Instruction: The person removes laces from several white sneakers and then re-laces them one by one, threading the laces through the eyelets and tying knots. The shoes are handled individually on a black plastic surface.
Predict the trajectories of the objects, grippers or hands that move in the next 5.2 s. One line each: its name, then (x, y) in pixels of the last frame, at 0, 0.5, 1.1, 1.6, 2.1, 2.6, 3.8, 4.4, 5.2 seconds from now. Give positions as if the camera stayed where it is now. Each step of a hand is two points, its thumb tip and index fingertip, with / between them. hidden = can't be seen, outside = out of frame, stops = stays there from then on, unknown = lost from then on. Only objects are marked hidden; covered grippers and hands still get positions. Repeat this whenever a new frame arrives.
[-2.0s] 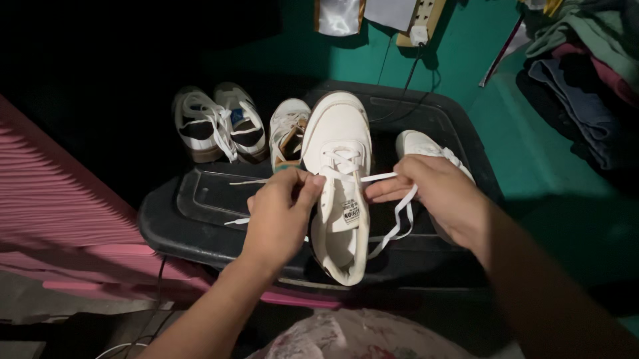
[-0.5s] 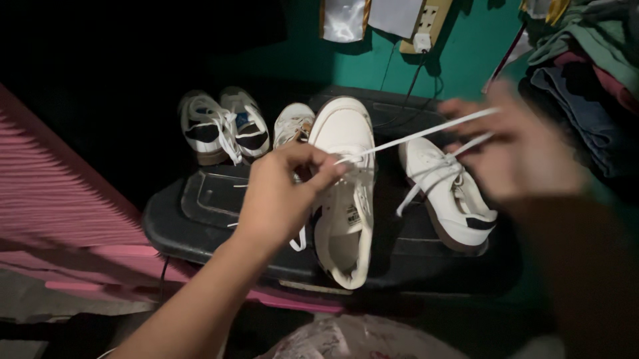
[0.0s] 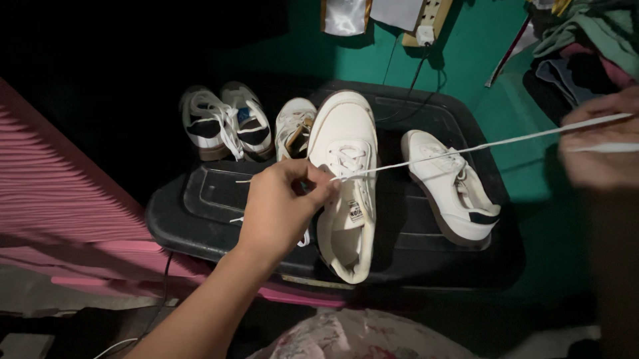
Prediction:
white shoelace: (409, 163) (371, 190) (358, 186) (367, 184) (383, 195) (388, 194) (374, 195) (351, 177) (347, 173)
left hand: (331, 187)/(327, 191) (350, 214)/(327, 183) (327, 201)/(325, 186) (328, 202)/(327, 189) (330, 202)/(328, 189) (331, 201)/(329, 191) (327, 198)/(325, 192) (325, 193)/(322, 188) (319, 185)/(323, 190)
right hand: (632, 100)/(606, 92) (440, 153)/(438, 145) (370, 178)/(377, 178) (371, 198)/(363, 187) (517, 82)/(506, 94) (631, 97)/(599, 110) (450, 113)/(432, 117) (343, 185)/(351, 178) (338, 189)/(345, 181)

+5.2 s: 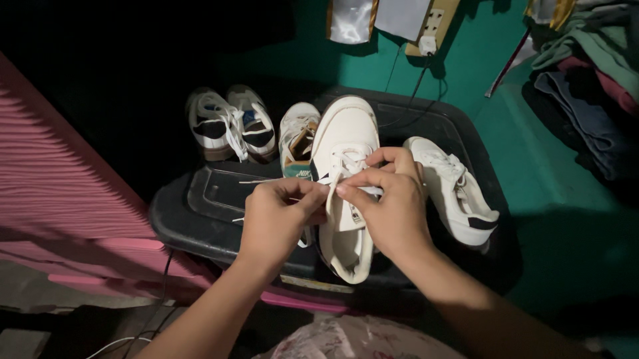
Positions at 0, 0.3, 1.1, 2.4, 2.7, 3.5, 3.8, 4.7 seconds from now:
white shoelace: (351, 177) (351, 174) (352, 173) (325, 190) (350, 178) (349, 174) (351, 174) (326, 169)
left hand: (323, 188)/(327, 193) (325, 188)/(329, 188) (326, 194)/(327, 195) (237, 221)/(231, 216) (331, 194)/(317, 194) (330, 183)/(315, 176) (330, 193)/(315, 191) outside/(168, 29)
right hand: (341, 193)/(348, 185) (345, 191)/(350, 187) (345, 197)/(346, 186) (356, 215)/(358, 175) (355, 217)/(360, 177) (349, 215)/(364, 180) (349, 214)/(363, 180) (347, 215)/(358, 181)

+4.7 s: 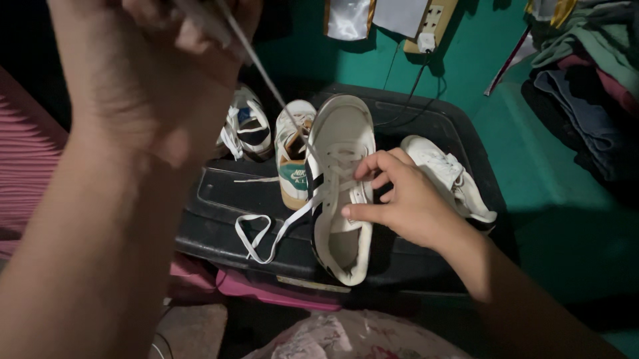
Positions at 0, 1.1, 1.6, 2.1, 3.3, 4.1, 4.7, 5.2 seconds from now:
white shoelace: (323, 172) (341, 180) (346, 183) (351, 184) (346, 179) (347, 177) (351, 175) (359, 189)
left hand: outside/(163, 35) (341, 208)/(369, 182) (348, 171)/(358, 165) (351, 196)/(352, 183) (348, 202)/(342, 194) (352, 201)/(347, 198) (355, 202)/(350, 197) (343, 222)/(322, 178)
right hand: (346, 215)/(357, 182) (363, 212)/(363, 197) (362, 208)/(364, 199) (371, 198)/(368, 195) (374, 198)/(367, 196) (373, 198)/(372, 193) (379, 189)/(368, 196) (469, 167)/(461, 159)

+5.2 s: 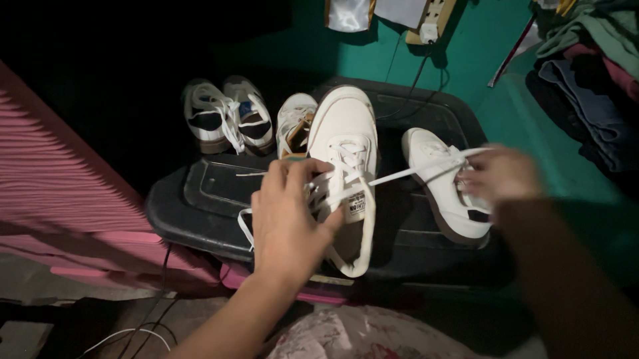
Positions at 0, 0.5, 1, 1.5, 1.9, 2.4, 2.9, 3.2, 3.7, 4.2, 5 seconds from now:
white shoelace: (357, 182) (349, 176) (353, 177) (351, 176) (349, 175) (350, 176) (350, 176) (355, 175) (353, 180) (350, 174) (346, 170)
left hand: (341, 213)/(320, 170) (336, 209)/(317, 172) (338, 207)/(318, 179) (328, 185)/(316, 189) (319, 178)/(311, 185) (219, 155)/(223, 161) (306, 187)/(297, 169) (341, 195)/(324, 183) (327, 203)/(319, 195) (319, 196)/(316, 190) (321, 197)/(318, 193)
right hand: (468, 158)/(460, 150) (371, 184)/(366, 188) (400, 200)/(402, 199) (367, 193)/(367, 212) (378, 189)/(374, 208) (549, 77)/(518, 117) (412, 125)/(398, 165) (382, 174)/(370, 169) (370, 182)/(364, 182) (362, 188)/(360, 186) (340, 191)/(349, 184)

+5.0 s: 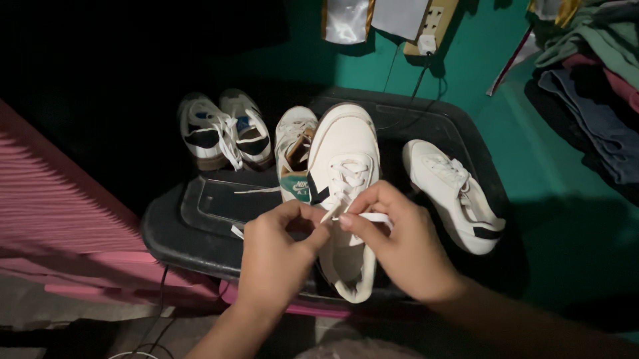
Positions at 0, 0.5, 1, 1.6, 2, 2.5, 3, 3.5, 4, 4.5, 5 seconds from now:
white shoelace: (349, 197) (348, 188) (345, 185) (349, 178) (346, 178) (348, 182) (345, 190) (333, 211) (339, 200) (342, 205) (324, 210)
left hand: (324, 225)/(322, 220) (325, 225)/(321, 221) (323, 226)/(319, 221) (329, 222)/(326, 217) (326, 222)/(324, 218) (325, 225)/(322, 220) (324, 216)/(322, 227) (235, 208)/(239, 223) (327, 219)/(318, 209) (285, 218)/(273, 217) (218, 256)/(208, 250)
right hand: (344, 219)/(353, 211) (345, 216)/(346, 209) (342, 216)/(342, 208) (341, 213)/(344, 208) (345, 211)/(344, 207) (340, 219)/(341, 212) (337, 227)/(339, 223) (362, 188)/(360, 185) (347, 194)/(336, 186) (371, 192)/(365, 184) (352, 223)/(351, 203)

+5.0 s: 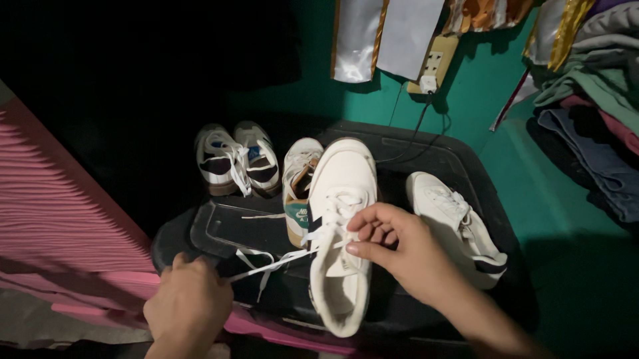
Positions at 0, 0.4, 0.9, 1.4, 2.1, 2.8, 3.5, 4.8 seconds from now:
white shoelace: (324, 239) (342, 225) (342, 225) (344, 223) (325, 227) (318, 233) (327, 232) (328, 227)
left hand: (220, 282)/(211, 276) (315, 244)/(306, 241) (324, 242)/(312, 250) (314, 230)/(310, 218) (234, 151)/(248, 167) (174, 166)/(188, 180) (329, 187)/(307, 223) (253, 126)/(264, 107)
right hand: (349, 253)/(349, 233) (344, 263)/(345, 242) (353, 262)/(353, 235) (353, 259)/(359, 241) (355, 255)/(365, 247) (350, 256)/(366, 248) (350, 227)/(345, 228) (352, 261)/(368, 246)

